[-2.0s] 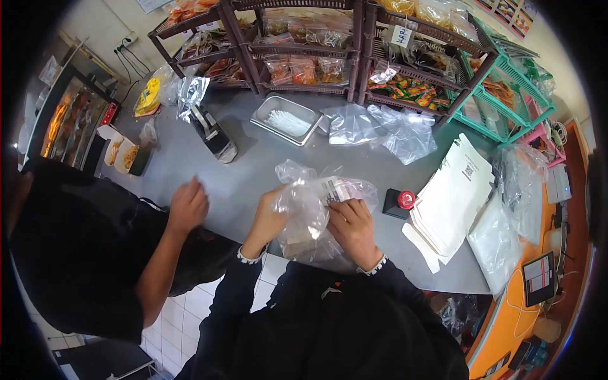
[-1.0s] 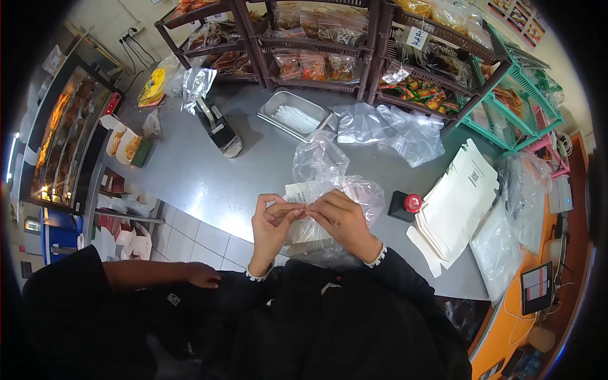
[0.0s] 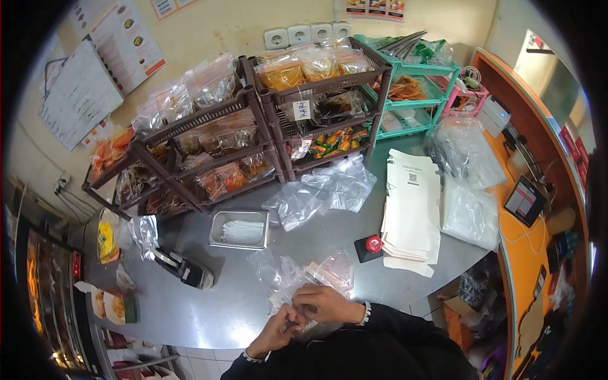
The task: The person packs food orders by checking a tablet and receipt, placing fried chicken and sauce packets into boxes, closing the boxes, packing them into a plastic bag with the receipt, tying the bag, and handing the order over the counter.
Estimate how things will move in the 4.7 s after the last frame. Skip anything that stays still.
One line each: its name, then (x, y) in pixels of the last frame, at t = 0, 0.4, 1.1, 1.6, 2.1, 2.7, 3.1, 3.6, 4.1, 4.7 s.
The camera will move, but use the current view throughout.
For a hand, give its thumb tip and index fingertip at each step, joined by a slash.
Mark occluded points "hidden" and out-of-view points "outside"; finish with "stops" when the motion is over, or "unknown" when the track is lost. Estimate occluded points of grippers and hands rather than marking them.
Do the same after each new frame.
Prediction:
clear plastic bag with boxed order: (309, 285) (303, 285) (312, 300) (330, 341) outside (537, 328) (549, 298) (552, 293) (552, 293) (561, 297)
left hand: (297, 326)/(291, 319) (296, 331)/(289, 324) (309, 299)/(310, 285) (328, 364)/(336, 357) outside (557, 324)/(556, 324) (559, 299)/(563, 291) (528, 228)/(525, 215) (526, 227)/(524, 216) (527, 229)/(525, 221)
right hand: (307, 309)/(298, 306) (302, 315)/(293, 312) (313, 326)/(316, 319) (351, 356)/(356, 353) outside outside (526, 351)/(525, 347) (556, 323)/(555, 320) (553, 311)/(563, 301) (567, 297)/(566, 291)

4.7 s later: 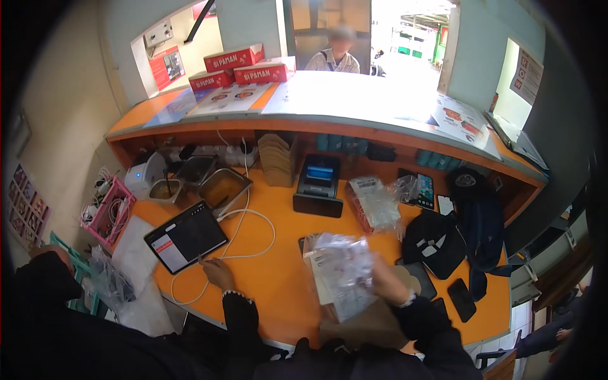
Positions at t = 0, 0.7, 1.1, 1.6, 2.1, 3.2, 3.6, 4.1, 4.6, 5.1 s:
clear plastic bag with boxed order: (340, 275) (410, 128) (398, 140) (402, 96) (388, 91) (388, 91) (388, 91) (392, 87) (391, 57) (387, 280)
left hand: (212, 259)/(200, 255) (231, 247)/(223, 240) (390, 213)/(367, 165) (406, 158)/(403, 112) (407, 166)/(391, 132) (334, 322)/(323, 313) (331, 317)/(320, 311) (295, 306)/(301, 311) (295, 305)/(302, 311) (282, 307)/(289, 311)
right hand: (348, 269)/(340, 257) (460, 62)/(450, 70) (452, 80)/(441, 86) (396, 31)/(404, 29) (440, 194)/(441, 178) (407, 333)/(415, 319) (404, 326)/(405, 318) (398, 68)/(423, 58) (438, 24)/(421, 19) (388, 183)/(376, 173)

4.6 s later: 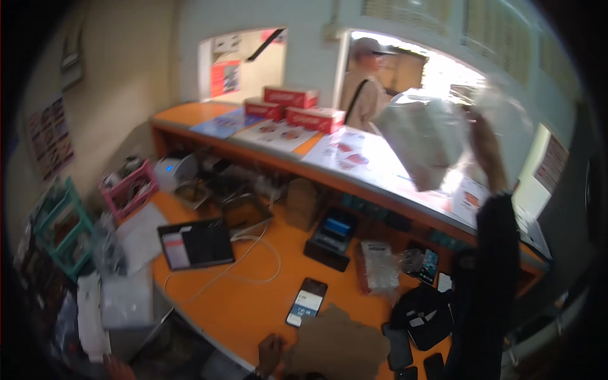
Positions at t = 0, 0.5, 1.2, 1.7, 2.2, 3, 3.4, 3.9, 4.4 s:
clear plastic bag with boxed order: (427, 138) (369, 338) (365, 343) (357, 340) (306, 272) (275, 262) (275, 262) hidden hidden
left hand: (277, 336)/(282, 344) (265, 334)/(270, 340) (270, 332)/(274, 338) (271, 333)/(274, 339) (269, 332)/(273, 335) (276, 368)/(276, 366) (212, 379)/(212, 378) outside outside
right hand: (475, 115)/(462, 107) (394, 252)/(387, 241) (332, 346)/(327, 341) (348, 341)/(344, 337) (299, 254)/(298, 251) (257, 349)/(255, 342) outside outside unknown

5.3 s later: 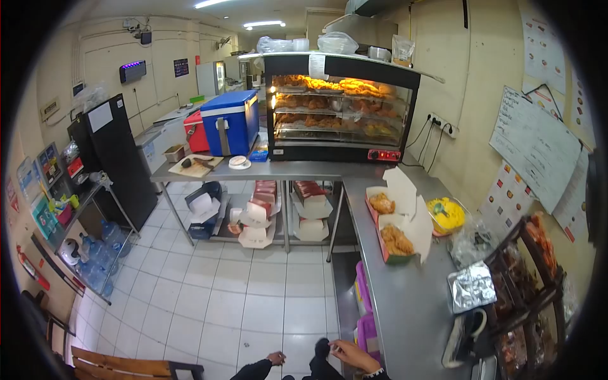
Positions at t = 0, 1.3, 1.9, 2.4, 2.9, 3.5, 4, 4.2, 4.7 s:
large red fried chicken box: (397, 242) (397, 242) (392, 257) (411, 331) (435, 341) stops
small green fried chicken box: (382, 204) (382, 204) (382, 206) (406, 273) (425, 286) stops
long white printed receipt: (318, 66) (359, 88) hidden hidden (474, 241) outside stops
left hand: (287, 357)/(285, 359) (336, 86)/(339, 82) (382, 190)/(386, 190) (412, 246)/(417, 247) (449, 232)/(455, 229) outside outside outside outside
right hand: (330, 352)/(329, 343) (343, 192)/(346, 193) (397, 268)/(403, 273) (413, 353)/(415, 358) outside outside outside outside outside

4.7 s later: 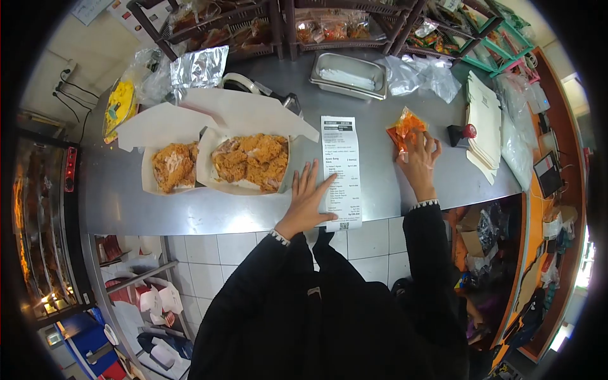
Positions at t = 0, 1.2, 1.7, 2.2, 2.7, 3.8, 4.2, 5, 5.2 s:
large red fried chicken box: (247, 160) (247, 160) (247, 160) (247, 160) (247, 160) (391, 161) (385, 168) (381, 160) (385, 160)
pair of orange sauce packets: (408, 132) (235, 143) (235, 143) (235, 143) (235, 143) hidden hidden hidden hidden
single orange sauce packet: hidden (401, 128) (289, 189) (253, 122) stops
left hand: (334, 218)/(335, 176) (333, 218)/(328, 177) (337, 219)/(331, 183) (332, 218)/(324, 170) (328, 215)/(326, 176) (380, 183)/(391, 144) (378, 206)/(402, 155) (356, 115)/(338, 104) (350, 138)/(354, 106)
right hand: (402, 150)/(410, 134) (390, 142)/(398, 125) (310, 191)/(314, 181) (335, 206)/(333, 197) (334, 198)/(333, 181) (423, 188)/(417, 153) (404, 199)/(407, 155) (426, 135)/(430, 122) (425, 142)/(427, 124)

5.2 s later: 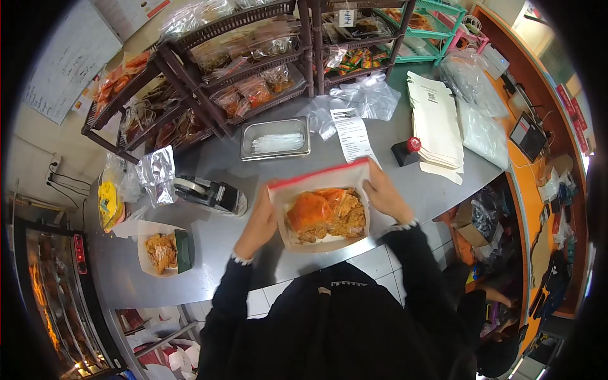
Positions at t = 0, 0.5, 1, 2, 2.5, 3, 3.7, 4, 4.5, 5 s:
large red fried chicken box: (323, 211) (330, 227) (326, 230) (304, 226) (285, 226) (277, 229) (280, 216) (282, 214) (282, 215) (291, 199)
long white printed receipt: (354, 139) (354, 139) (354, 139) (354, 139) (354, 139) (354, 139) (354, 139) (354, 139) (357, 150) (357, 185)
left hand: (276, 208)/(271, 180) (289, 243)/(287, 215) (306, 261)/(291, 217) (290, 263)/(309, 244) (297, 252)/(312, 231) (298, 250)/(301, 239) (301, 236)/(285, 216) (301, 233)/(289, 211) (296, 242)/(288, 215) (360, 246)/(365, 226)
right hand: (356, 182)/(354, 163) (366, 223)/(365, 209) (364, 232)/(364, 207) (338, 246)/(325, 219) (274, 203)/(265, 178) (208, 192)/(221, 193) (293, 203)/(289, 196) (305, 224)/(306, 197) (347, 189)/(352, 172) (372, 208)/(367, 198)

